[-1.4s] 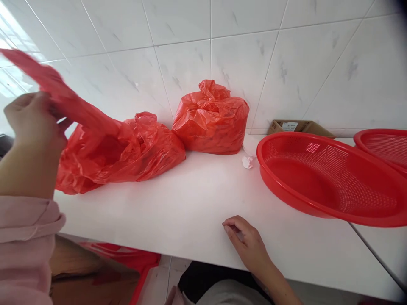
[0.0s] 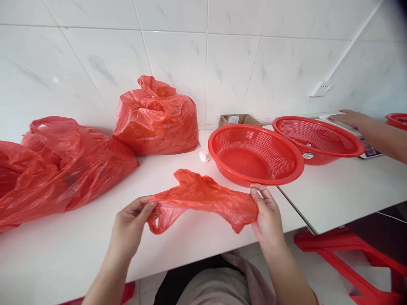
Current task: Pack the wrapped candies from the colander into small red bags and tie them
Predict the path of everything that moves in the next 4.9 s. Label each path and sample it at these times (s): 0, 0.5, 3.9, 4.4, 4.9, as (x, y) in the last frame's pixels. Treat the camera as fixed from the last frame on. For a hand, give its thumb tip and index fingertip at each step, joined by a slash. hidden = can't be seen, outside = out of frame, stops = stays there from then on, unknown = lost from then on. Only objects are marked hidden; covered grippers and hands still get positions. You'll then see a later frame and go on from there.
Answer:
small red plastic bag: (202, 200) (193, 205) (209, 231) (214, 239) (208, 230)
red plastic colander: (317, 140) (317, 140) (270, 183) (256, 163) (247, 152)
left hand: (160, 202)/(160, 202) (168, 204)/(169, 209) (181, 189)/(177, 197) (183, 193)/(180, 200) (190, 195)/(186, 202)
right hand: (251, 189)/(250, 191) (213, 212)/(214, 198) (329, 202)/(329, 198) (285, 199)/(283, 180) (230, 233)/(216, 232)

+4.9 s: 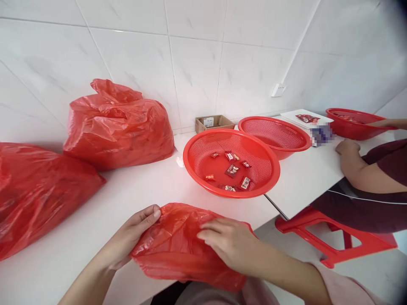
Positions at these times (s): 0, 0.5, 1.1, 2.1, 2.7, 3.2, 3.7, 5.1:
small red plastic bag: (188, 246) (188, 220) (203, 239) (196, 224) stops
dark brown wrapped candy: (232, 170) (232, 170) (230, 167) (185, 220) stops
dark red and white wrapped candy: (230, 188) (230, 188) (230, 188) hidden hidden hidden hidden (213, 161)
left hand: (163, 211)/(161, 219) (155, 217)/(159, 207) (164, 232)/(170, 209) (159, 227)/(151, 210) (161, 225)/(155, 208) (162, 226)/(156, 208) (164, 224)/(156, 207) (163, 224)/(153, 205)
right hand: (211, 242)/(198, 244) (225, 233)/(212, 223) (230, 172)/(228, 167) unknown

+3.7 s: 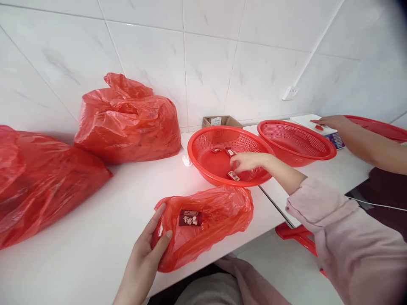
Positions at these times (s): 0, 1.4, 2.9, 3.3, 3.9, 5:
small red plastic bag: (203, 225) (203, 225) (200, 220) (198, 219) stops
dark red and white wrapped candy: hidden (221, 162) (194, 227) stops
red candy with white label: (230, 152) hidden hidden (217, 149) (179, 215) (179, 215)
left hand: (171, 224)/(162, 205) (170, 223)/(159, 203) (163, 217)/(154, 199) (161, 214)/(154, 198) (162, 210)/(155, 194) (159, 210)/(152, 194)
right hand: (235, 175)/(232, 171) (217, 170)/(213, 162) unknown

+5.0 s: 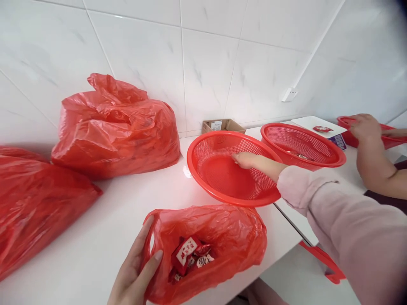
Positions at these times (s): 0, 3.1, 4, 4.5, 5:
small red plastic bag: (205, 250) outside (172, 296) outside outside

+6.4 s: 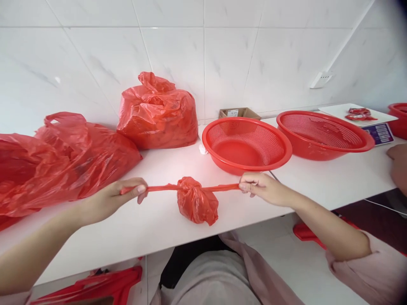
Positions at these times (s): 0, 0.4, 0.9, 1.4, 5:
small red plastic bag: (197, 202) (204, 200) (190, 191) (200, 192) hidden
right hand: (239, 184)/(244, 192) (186, 154)/(194, 164) (206, 161)/(207, 160) (203, 177)/(198, 171) (203, 201)/(204, 206)

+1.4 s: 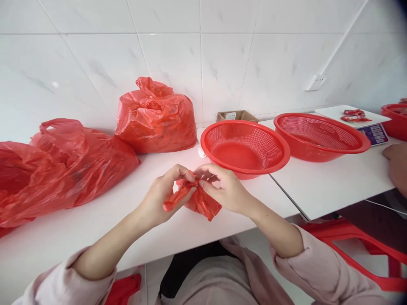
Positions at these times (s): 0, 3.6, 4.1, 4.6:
large open red plastic bag: (16, 182) hidden hidden (9, 205)
right hand: (203, 183)/(198, 177) (203, 207)/(204, 212) (203, 208)/(204, 212) (167, 208)/(167, 211)

